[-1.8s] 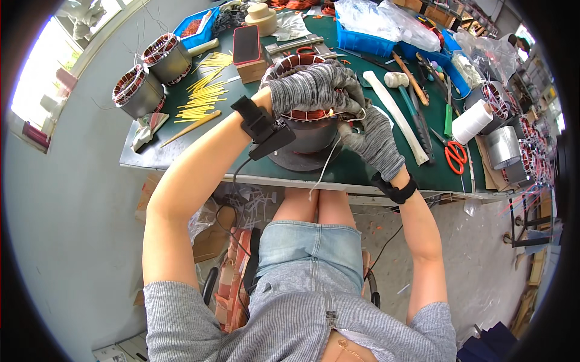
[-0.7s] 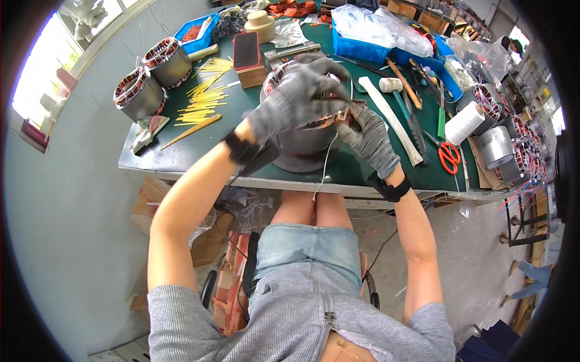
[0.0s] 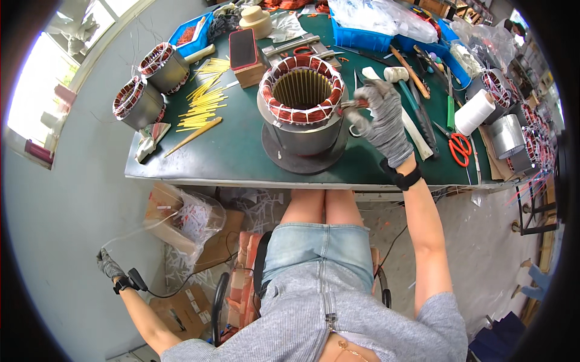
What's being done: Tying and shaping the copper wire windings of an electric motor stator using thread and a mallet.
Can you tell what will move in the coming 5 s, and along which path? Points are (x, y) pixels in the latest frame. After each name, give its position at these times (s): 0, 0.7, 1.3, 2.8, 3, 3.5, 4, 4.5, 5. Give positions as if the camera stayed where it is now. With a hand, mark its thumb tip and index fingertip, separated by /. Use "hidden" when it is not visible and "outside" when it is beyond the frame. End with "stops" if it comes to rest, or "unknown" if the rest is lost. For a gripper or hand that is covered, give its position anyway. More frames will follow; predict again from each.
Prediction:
motor stator with copper windings: (303, 105) (303, 105) (303, 105) (294, 117) (299, 114) (301, 108) (285, 110) (296, 110) (304, 112)
piece of white thread: (136, 233) (133, 211) hidden hidden hidden hidden hidden hidden hidden
red lighter: (354, 104) (349, 117) (372, 155) hidden (335, 83) stops
long white plastic stick: (403, 116) (403, 116) (403, 116) (317, 71) (324, 62) (319, 28) (383, 101) (381, 112) (381, 112)
dark round turntable base: (304, 151) (304, 151) (304, 151) (303, 154) (304, 152) (306, 149) (317, 158) (323, 155) (323, 155)
left hand: (101, 248)/(101, 248) (98, 216)/(99, 217) (167, 188)/(150, 166) (279, 100)/(255, 83) (274, 85)/(257, 71) (266, 84)/(263, 80) (266, 103)/(273, 91) (279, 100)/(280, 83) (288, 110)/(282, 91)
right hand: (346, 113)/(359, 93) (335, 126)/(356, 108) (372, 159)/(383, 152) (372, 89)/(377, 81) (377, 83)/(375, 73) (373, 66)/(376, 57) (406, 120)/(412, 109) (322, 78)/(317, 65) (323, 75)/(315, 62)

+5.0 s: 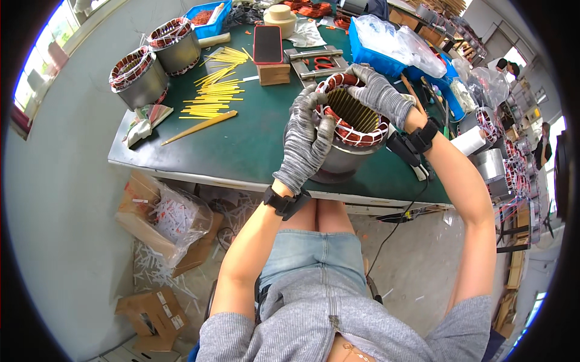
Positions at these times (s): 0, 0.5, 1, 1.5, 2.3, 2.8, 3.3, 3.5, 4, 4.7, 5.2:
motor stator with copper windings: (349, 123) (347, 126) (325, 159) (319, 157) (326, 145) (332, 143) stops
white-headed mallet with green handle: (467, 152) (467, 152) (467, 152) (412, 131) (367, 23) (373, 25) (379, 27) (382, 31) (379, 37) (374, 47) (380, 67)
left hand: (329, 118)/(325, 98) (335, 116)/(320, 94) (317, 107)/(298, 99) (300, 126)/(303, 92) (320, 134)/(318, 127) (328, 121)/(316, 123) (318, 117)/(316, 117) (320, 112)/(318, 110) (329, 120)/(327, 118) (324, 120)/(319, 118) (331, 122)/(329, 118)
right hand: (351, 90)/(345, 75) (373, 98)/(364, 77) (364, 163)/(378, 135) (415, 173)/(420, 158) (439, 60)/(430, 66) (447, 13)/(424, 7) (430, 70)/(425, 82) (441, 59)/(432, 65) (446, 28)/(426, 15) (445, 82)/(426, 84) (456, 33)/(451, 40)

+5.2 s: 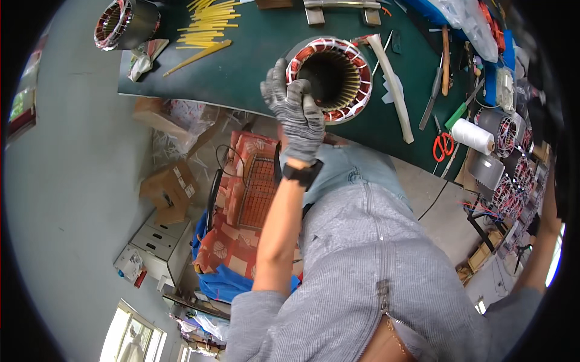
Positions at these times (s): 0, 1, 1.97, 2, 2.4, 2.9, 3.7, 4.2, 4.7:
white-headed mallet with green handle: (383, 55) (367, 111) (380, 43) (384, 41) (428, 24) hidden hidden hidden (393, 46)
left hand: (310, 90)/(312, 81) (304, 72)/(308, 68) (302, 81)/(302, 76) (303, 79)/(302, 74) (300, 76)/(300, 69) (304, 92)/(307, 84) (293, 83)/(297, 81) (297, 82)/(300, 82) (298, 85)/(303, 79)
right hand: (514, 84)/(504, 79) (445, 133)/(435, 119) (480, 94)/(459, 66) (486, 97)/(467, 66) (472, 103)/(448, 74) (506, 94)/(489, 67) (484, 123)/(467, 97) (479, 98)/(469, 77) (470, 126)/(465, 105)

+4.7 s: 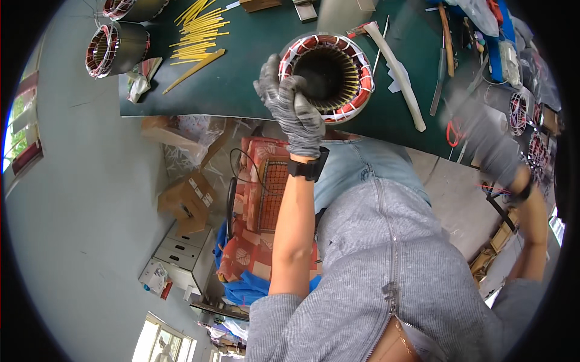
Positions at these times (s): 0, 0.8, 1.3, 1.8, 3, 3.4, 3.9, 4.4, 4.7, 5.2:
motor stator with copper windings: (326, 78) (328, 81) (334, 76) (327, 75) (340, 72) (334, 76) (335, 76) (327, 79) (327, 79) (336, 86)
white-headed mallet with green handle: (390, 32) (395, 37) (381, 101) (376, 74) (387, 99) (396, 31) (382, 103) (414, 70) (434, 59) (434, 59)
left hand: (298, 87)/(302, 80) (296, 79)/(303, 75) (300, 86)/(303, 80) (302, 87)/(302, 76) (319, 83)/(318, 71) (310, 87)/(314, 81) (306, 75)/(310, 68) (249, 181)/(246, 166) (203, 92)/(198, 69) (311, 71)/(320, 38)
right hand: (482, 108)/(474, 86) (470, 104)/(456, 74) (448, 139)/(437, 108) (464, 102)/(450, 60) (458, 127)/(446, 92) (452, 135)/(444, 103) (427, 154)/(427, 129) (421, 112)/(424, 104) (429, 76)/(433, 60) (383, 98)/(393, 89)

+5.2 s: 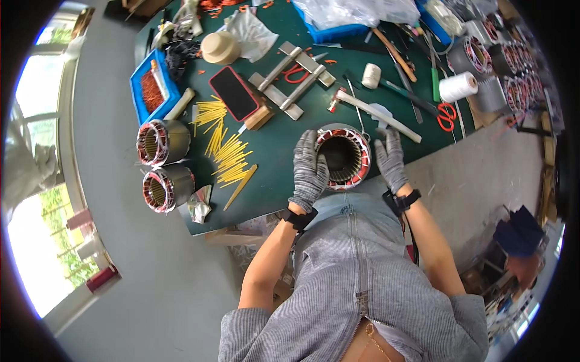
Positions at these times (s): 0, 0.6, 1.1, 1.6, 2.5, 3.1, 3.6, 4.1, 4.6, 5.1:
motor stator with copper windings: (341, 157) (333, 159) (332, 162) (328, 159) (332, 164) (330, 169) (329, 171) stops
long white plastic stick: (379, 115) (370, 100) (349, 128) (356, 136) (357, 130) (355, 118) (347, 140) (333, 140) (327, 137) (325, 134)
dark round turntable base: hidden (330, 135) (336, 147) (331, 138) (331, 137) (333, 139) (332, 140) (335, 137) (332, 133) (330, 131)
left hand: (319, 157)/(313, 132) (339, 159)/(341, 145) (352, 167)/(344, 144) (348, 163)/(334, 141) (351, 175)/(354, 156) (351, 177)/(347, 157) (351, 182)/(350, 161) (335, 191)/(348, 181) (345, 171)/(335, 152) (346, 176)/(340, 157)
right hand: (377, 141)/(380, 130) (394, 144)/(394, 132) (381, 149)/(384, 138) (378, 175)/(380, 165) (386, 163)/(387, 154) (380, 162)/(380, 154) (382, 164)/(380, 151) (374, 161)/(372, 153) (373, 154)/(366, 146) (372, 141)/(365, 137)

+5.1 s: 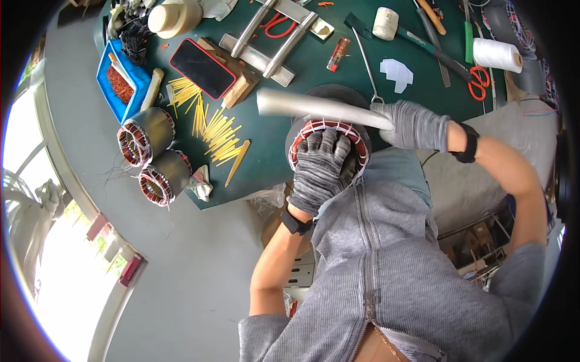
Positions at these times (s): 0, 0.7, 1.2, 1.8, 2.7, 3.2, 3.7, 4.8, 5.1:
motor stator with copper windings: (330, 150) (333, 142) (331, 134) (335, 125) (335, 122) (329, 123) (327, 144) (327, 135) (325, 142)
long white plastic stick: (324, 108) (318, 94) (408, 16) stops
dark round turntable base: (332, 98) (344, 106) hidden hidden hidden hidden hidden hidden hidden
left hand: (353, 161)/(345, 139) (310, 153)/(321, 137) (282, 164)/(265, 153) (367, 163)/(348, 153) (321, 144)/(325, 134) (341, 121)/(346, 114) (281, 201)/(289, 185) (334, 163)/(329, 151) (361, 166)/(350, 145)
right hand: (387, 115)/(378, 110) (379, 98)/(375, 82) (366, 45)/(355, 18) (383, 103)/(371, 102) (323, 173)/(333, 155) (390, 128)/(386, 128) (327, 109)/(320, 95) (359, 184)/(350, 177) (394, 232)/(381, 220)

